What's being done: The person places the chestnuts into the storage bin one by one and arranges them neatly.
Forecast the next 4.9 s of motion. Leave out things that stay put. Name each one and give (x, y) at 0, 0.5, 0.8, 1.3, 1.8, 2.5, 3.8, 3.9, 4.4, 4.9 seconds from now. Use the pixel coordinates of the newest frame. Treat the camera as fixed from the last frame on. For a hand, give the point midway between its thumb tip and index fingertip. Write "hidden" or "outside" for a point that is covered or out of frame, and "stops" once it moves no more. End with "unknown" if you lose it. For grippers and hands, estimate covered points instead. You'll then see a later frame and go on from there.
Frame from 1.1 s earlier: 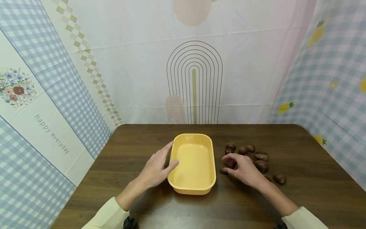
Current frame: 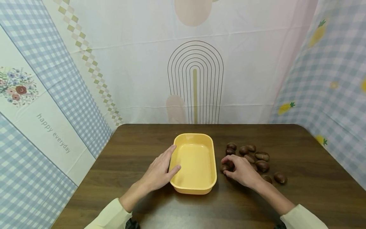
small round brown chestnut: (225, 168) (226, 164) (226, 159) (225, 151) (208, 152) (186, 164) (181, 180) stops
right hand: (224, 167) (225, 163) (226, 159) (224, 151) (208, 152) (186, 165) (179, 178) (179, 177) (190, 158) (220, 149)

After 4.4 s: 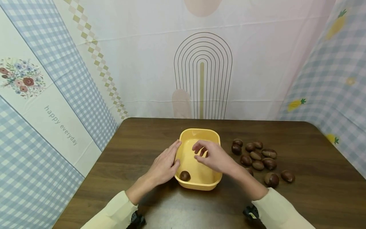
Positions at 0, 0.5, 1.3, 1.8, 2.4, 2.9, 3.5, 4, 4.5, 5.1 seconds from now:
round brown chestnut: (249, 172) (249, 172) (249, 172) (249, 172) (246, 172) (244, 173) (243, 171) (241, 158) (231, 151) (210, 152)
right hand: (196, 154) (227, 145) (243, 166) (243, 170) (244, 171) (242, 174) (241, 170) (240, 159) (230, 152) (210, 153)

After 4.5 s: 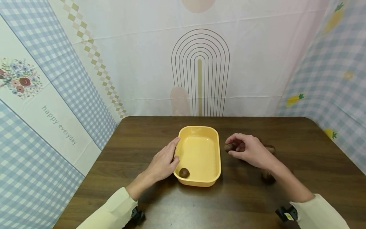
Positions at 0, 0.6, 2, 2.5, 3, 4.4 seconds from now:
round brown chestnut: (229, 148) (209, 149) (186, 163) (184, 165) stops
right hand: (229, 149) (209, 150) (187, 162) (186, 163) (184, 164) (207, 145)

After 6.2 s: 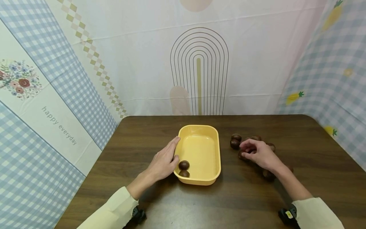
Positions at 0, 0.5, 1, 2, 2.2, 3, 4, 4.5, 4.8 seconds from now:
round brown chestnut: (243, 155) (242, 157) (242, 157) (232, 148) (228, 147) (211, 146) (192, 151) (187, 156) (185, 157)
right hand: (241, 151) (239, 157) (240, 157) (231, 148) (228, 147) (209, 147) (191, 152) (188, 156) (187, 156)

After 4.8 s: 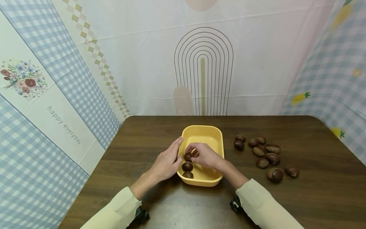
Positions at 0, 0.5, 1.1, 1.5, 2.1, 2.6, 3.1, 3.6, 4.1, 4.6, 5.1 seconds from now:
right hand: (191, 157) (190, 155) (194, 150) (204, 137) (235, 127) (261, 134) (272, 141) (272, 145) (272, 146) (272, 146) (272, 143)

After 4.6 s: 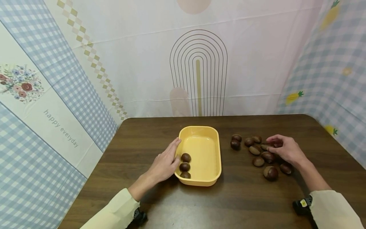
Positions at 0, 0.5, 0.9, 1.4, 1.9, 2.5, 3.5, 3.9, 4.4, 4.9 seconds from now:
oblong brown chestnut: (267, 147) (267, 145) (261, 139) (237, 132) (219, 133) (204, 138) (192, 146) (190, 148) stops
right hand: (268, 145) (268, 142) (259, 137) (237, 130) (219, 131) (204, 138) (192, 146) (190, 148) stops

